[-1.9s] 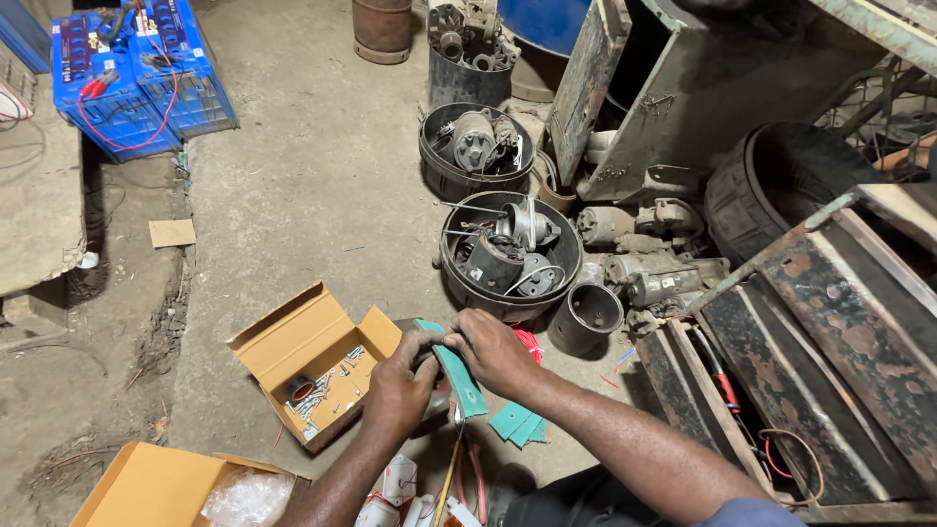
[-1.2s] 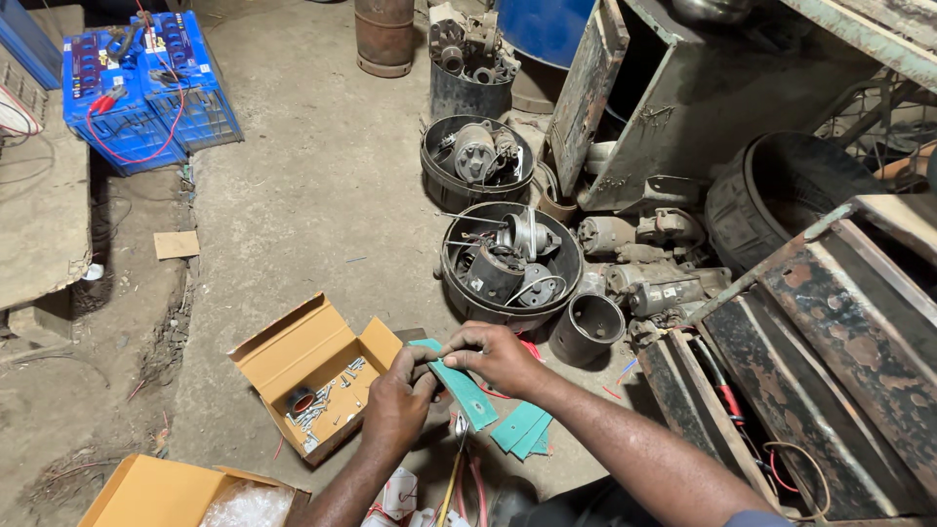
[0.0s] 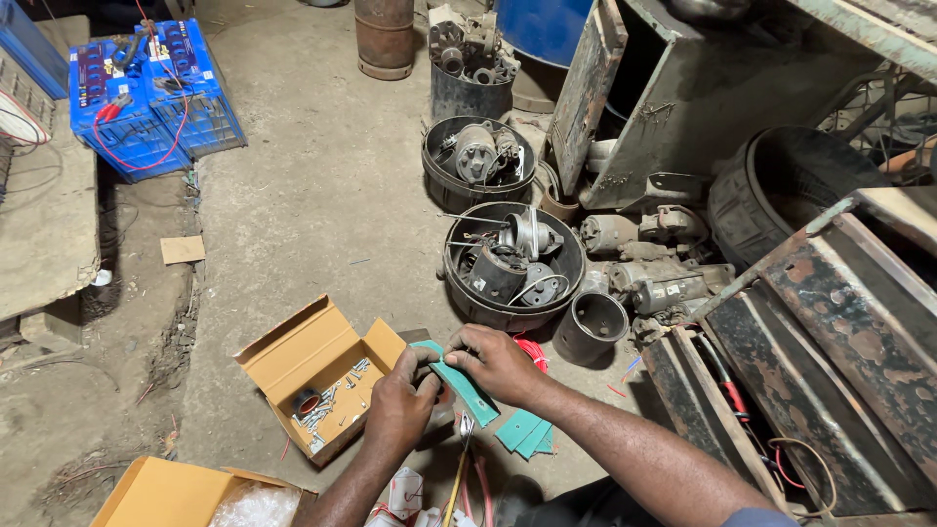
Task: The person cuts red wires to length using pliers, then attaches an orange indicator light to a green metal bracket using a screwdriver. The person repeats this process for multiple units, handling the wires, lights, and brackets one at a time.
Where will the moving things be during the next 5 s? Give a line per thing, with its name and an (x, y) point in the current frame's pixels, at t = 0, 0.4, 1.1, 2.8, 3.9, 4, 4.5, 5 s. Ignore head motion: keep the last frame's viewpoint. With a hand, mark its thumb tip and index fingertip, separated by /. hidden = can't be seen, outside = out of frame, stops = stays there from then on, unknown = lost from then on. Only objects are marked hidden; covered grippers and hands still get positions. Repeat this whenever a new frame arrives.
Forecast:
green metal bracket: (458, 384) (455, 382) (449, 369) (454, 368) (405, 375) (395, 378) (386, 379) (382, 380)
orange indicator light with white base: hidden hidden (435, 388) (437, 381) (402, 371) (396, 370) (387, 368) (382, 368)
left hand: (435, 375)/(431, 358) (432, 375)/(432, 359) (419, 353)/(406, 323) (612, 470)/(610, 437) (421, 371)/(398, 340) (407, 366)/(400, 337) (376, 361)/(388, 339) (366, 357)/(385, 345)
right hand: (448, 360)/(452, 353) (450, 356)/(456, 351) (457, 348)/(457, 346) (471, 342)/(468, 338) (440, 313)/(427, 323) (438, 312)/(436, 307) (440, 313)/(446, 298) (408, 366)/(395, 328)

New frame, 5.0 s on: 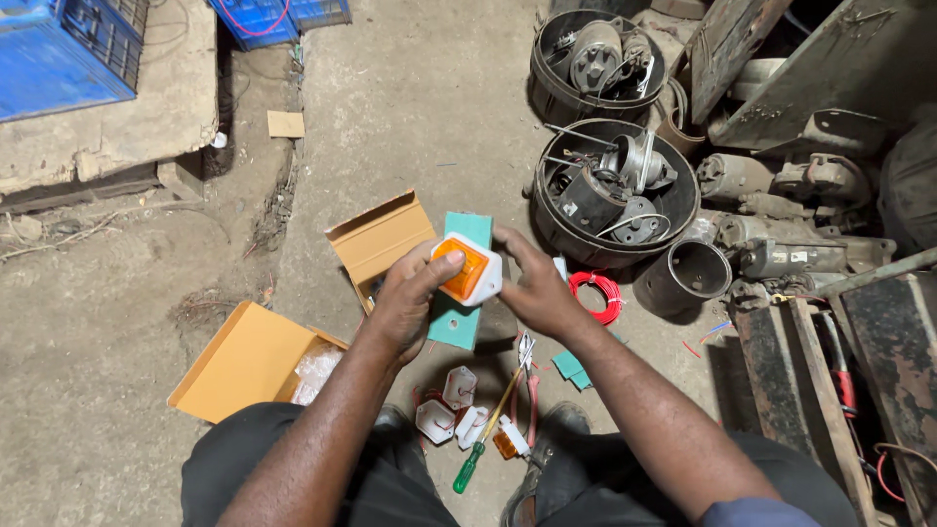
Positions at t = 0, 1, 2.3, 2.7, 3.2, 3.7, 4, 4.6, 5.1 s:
green metal bracket: (461, 281) (441, 266) (470, 297) (471, 289) stops
orange indicator light with white base: (464, 269) (444, 253) (482, 272) (480, 266) stops
left hand: (451, 255)/(470, 248) (429, 237)/(447, 231) (480, 274)/(483, 237) (485, 283)/(480, 240) (480, 277)/(477, 238) (475, 276)/(473, 232) (473, 281)/(475, 239) (479, 280)/(470, 235) (475, 274)/(474, 238)
right hand: (488, 274)/(482, 233) (527, 264)/(533, 252) (472, 325)/(476, 227) (470, 302)/(492, 222) (473, 307)/(495, 222) (472, 307)/(489, 220) (472, 310)/(490, 226) (474, 304)/(490, 222) (468, 312)/(487, 225)

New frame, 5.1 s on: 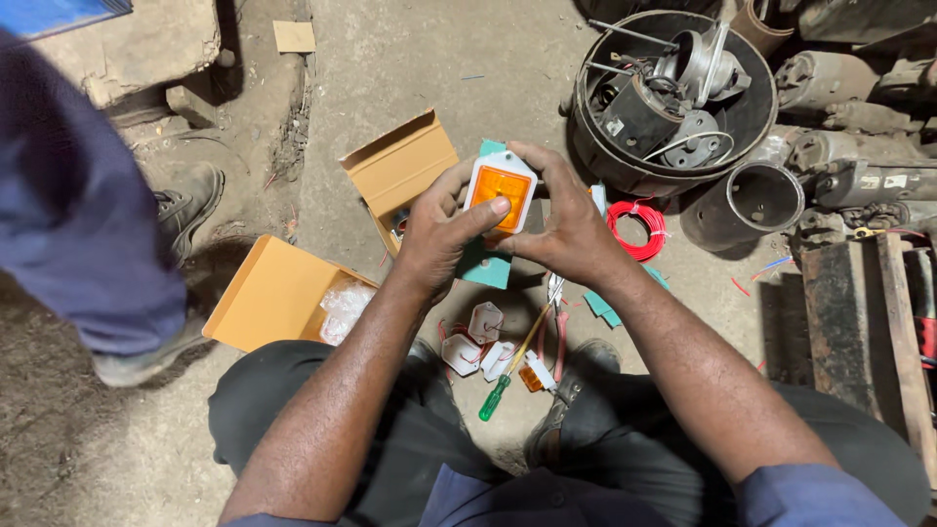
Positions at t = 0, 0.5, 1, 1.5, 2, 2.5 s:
green metal bracket: (490, 217) (491, 213) (488, 217) (488, 219) (505, 210) (649, 232)
orange indicator light with white base: (499, 195) (495, 191) (495, 195) (494, 194) (515, 187) (653, 211)
left hand: (500, 204)/(500, 163) (502, 205)/(494, 155) (498, 207)/(490, 161) (495, 202)/(493, 164) (503, 178)/(502, 164) (455, 267)/(452, 253)
right hand: (493, 247)/(515, 147) (493, 247)/(534, 128) (488, 248)/(511, 139) (489, 244)/(509, 141) (505, 202)/(489, 173) (638, 220)/(625, 200)

